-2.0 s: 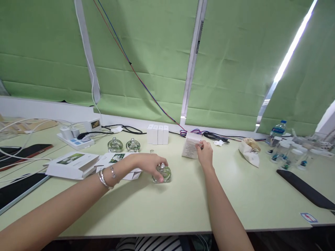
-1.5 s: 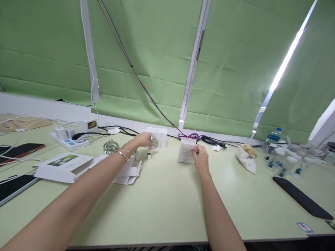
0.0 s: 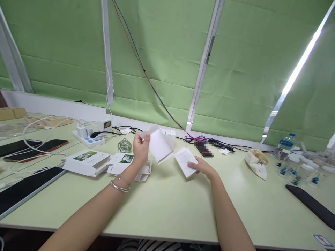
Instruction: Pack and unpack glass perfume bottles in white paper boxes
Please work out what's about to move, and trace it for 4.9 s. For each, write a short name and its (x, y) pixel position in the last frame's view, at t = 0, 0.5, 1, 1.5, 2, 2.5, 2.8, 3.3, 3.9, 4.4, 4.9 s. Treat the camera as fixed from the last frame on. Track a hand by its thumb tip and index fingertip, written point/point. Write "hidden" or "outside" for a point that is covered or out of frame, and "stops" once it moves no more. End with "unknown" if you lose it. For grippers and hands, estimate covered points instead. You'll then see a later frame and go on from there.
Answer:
white paper box with green floral picture: (186, 162) (195, 166) (187, 172) (187, 172) (189, 163) (193, 150) (186, 152) (176, 145) (183, 149) (179, 152) (178, 154)
white cardboard box liner: (160, 145) (166, 155) (172, 151) (174, 177) (172, 173) (167, 176) stops
left hand: (151, 134)/(149, 136) (162, 144)/(159, 146) (171, 152)/(169, 146) (175, 167)/(179, 165) (177, 179)/(176, 173) (181, 170)/(179, 156) (176, 161)/(175, 158) (178, 168)/(181, 172) (171, 159)/(173, 151) (170, 153)/(169, 150) (169, 152)/(165, 147)
right hand: (186, 165)/(188, 163) (176, 158)/(174, 159) (184, 151)/(181, 151) (178, 170)/(179, 171) (189, 166)/(194, 157) (189, 151)/(189, 149) (186, 152)/(181, 150) (187, 151)/(181, 150) (190, 152)/(188, 150) (187, 158)/(188, 147) (189, 152)/(189, 150)

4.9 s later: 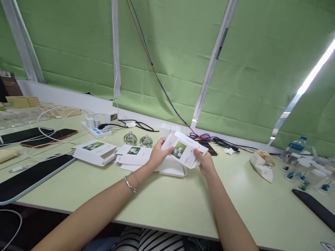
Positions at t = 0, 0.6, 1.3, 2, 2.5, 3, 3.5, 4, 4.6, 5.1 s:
white paper box with green floral picture: (183, 150) (176, 163) (175, 170) (174, 169) (171, 162) stops
white paper box with yellow floral picture: (163, 130) (163, 130) (163, 130) (163, 130) (163, 130) (165, 128) (170, 115) (203, 145) (165, 184) (166, 188)
left hand: (174, 147)/(170, 142) (174, 150)/(179, 149) (184, 173)/(180, 161) (184, 174)/(180, 161) (164, 128)/(167, 120) (164, 132)/(164, 123) (170, 123)/(168, 108) (194, 141)/(192, 136) (158, 185)/(163, 172) (158, 182)/(154, 174)
right hand: (194, 148)/(194, 146) (183, 157)/(188, 155) (189, 165)/(191, 166) (183, 161)/(181, 164) (195, 149)/(189, 153) (196, 148)/(190, 152) (192, 149)/(191, 147) (198, 149)/(196, 147) (163, 190)/(169, 169) (171, 195)/(178, 183)

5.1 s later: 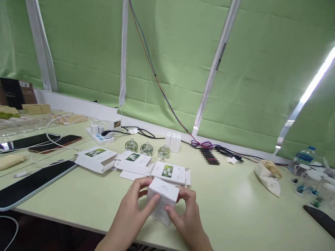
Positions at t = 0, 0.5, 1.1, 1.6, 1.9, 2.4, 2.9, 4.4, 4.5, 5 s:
white paper box with yellow floral picture: (163, 199) (163, 199) (168, 198) (167, 202) (163, 207) (165, 206) (163, 205) (164, 202) (164, 203) (166, 205)
gold perfume cap: hidden hidden hidden (167, 191) (168, 192) (170, 193) (166, 193) hidden (170, 178) (172, 178)
left hand: (156, 192)/(153, 183) (151, 190)/(153, 178) (151, 196)/(156, 178) (164, 192)/(166, 176) (165, 195)/(168, 179) (154, 190)/(152, 194) (156, 189)/(165, 180) unknown
right hand: (169, 207)/(177, 195) (172, 205)/(178, 192) (180, 196)/(181, 185) (173, 202)/(176, 177) (171, 209)/(165, 190) (172, 212)/(176, 194) (176, 202)/(184, 199) (175, 203)/(182, 177) (174, 204)/(181, 178) (176, 204)/(180, 182)

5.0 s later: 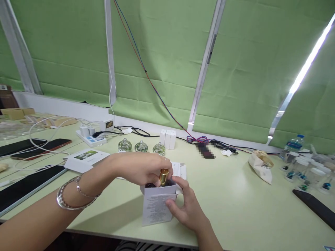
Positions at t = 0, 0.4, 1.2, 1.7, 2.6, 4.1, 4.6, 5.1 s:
white paper box with yellow floral picture: (159, 203) (159, 203) (159, 204) (211, 174) (206, 174) stops
round amber-tinted glass perfume bottle: (159, 185) (159, 181) (162, 167) (156, 175) (165, 204) stops
gold perfume cap: (164, 176) (164, 167) (162, 147) (157, 157) (168, 192) (178, 200) stops
small gold spray nozzle: hidden hidden hidden hidden hidden (169, 192) (166, 193) (171, 150)
left hand: (155, 181)/(167, 182) (157, 173)/(168, 174) (166, 156)/(168, 154) (160, 165)/(162, 163) (160, 218)/(165, 186) (160, 215)/(166, 201) stops
right hand: (170, 201)/(172, 179) (170, 201)/(172, 177) (170, 200)/(170, 183) (219, 174)/(225, 169) (215, 174)/(223, 162) (176, 194)/(173, 189) (169, 195)/(167, 195) (173, 152)/(172, 153)

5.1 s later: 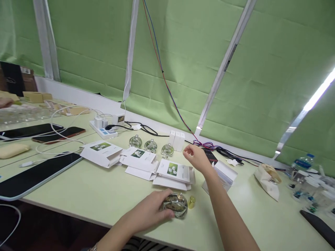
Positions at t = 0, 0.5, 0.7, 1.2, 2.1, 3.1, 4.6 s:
white paper box with yellow floral picture: (224, 176) (224, 176) (224, 176) (224, 176) (224, 176) (224, 176) (192, 213)
round amber-tinted glass perfume bottle: (176, 205) (176, 207) (176, 205) (176, 206) (175, 206) (182, 154) (181, 153)
gold perfume cap: (192, 202) (192, 202) (192, 202) (194, 170) (183, 161) stops
small gold spray nozzle: (184, 151) (179, 161) (177, 161) (177, 161) (177, 161) (177, 161) hidden
left hand: (172, 215)/(177, 204) (171, 216)/(176, 205) (172, 217)/(176, 205) (171, 218)/(176, 205) (170, 218)/(177, 204) (168, 215)/(174, 189) (173, 212)/(187, 217)
right hand: (186, 154)/(185, 155) (178, 159)/(180, 158) (188, 163)/(186, 161) (196, 170)/(195, 171) (184, 222)/(182, 203) (183, 152)/(184, 152) (202, 224)/(194, 199)

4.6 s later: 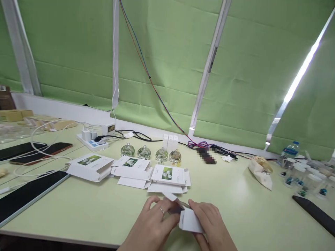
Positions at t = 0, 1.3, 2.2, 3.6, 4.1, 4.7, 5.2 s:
white paper box with yellow floral picture: (187, 217) (206, 205) (196, 170) (280, 169) (231, 163) (227, 164) (236, 169)
white cardboard box liner: (177, 208) (160, 210) (165, 211) (202, 179) (197, 177) stops
left hand: (168, 219)/(182, 222) (156, 202)/(156, 194) (159, 205)/(152, 208) (216, 187)/(208, 175) (221, 170)/(223, 174) (222, 177)/(213, 167) (219, 182)/(215, 169)
right hand: (199, 226)/(189, 202) (209, 215)/(214, 192) (211, 178)/(200, 169) (288, 183)/(281, 169) (231, 172)/(227, 166) (226, 171)/(227, 171) (238, 175)/(235, 174)

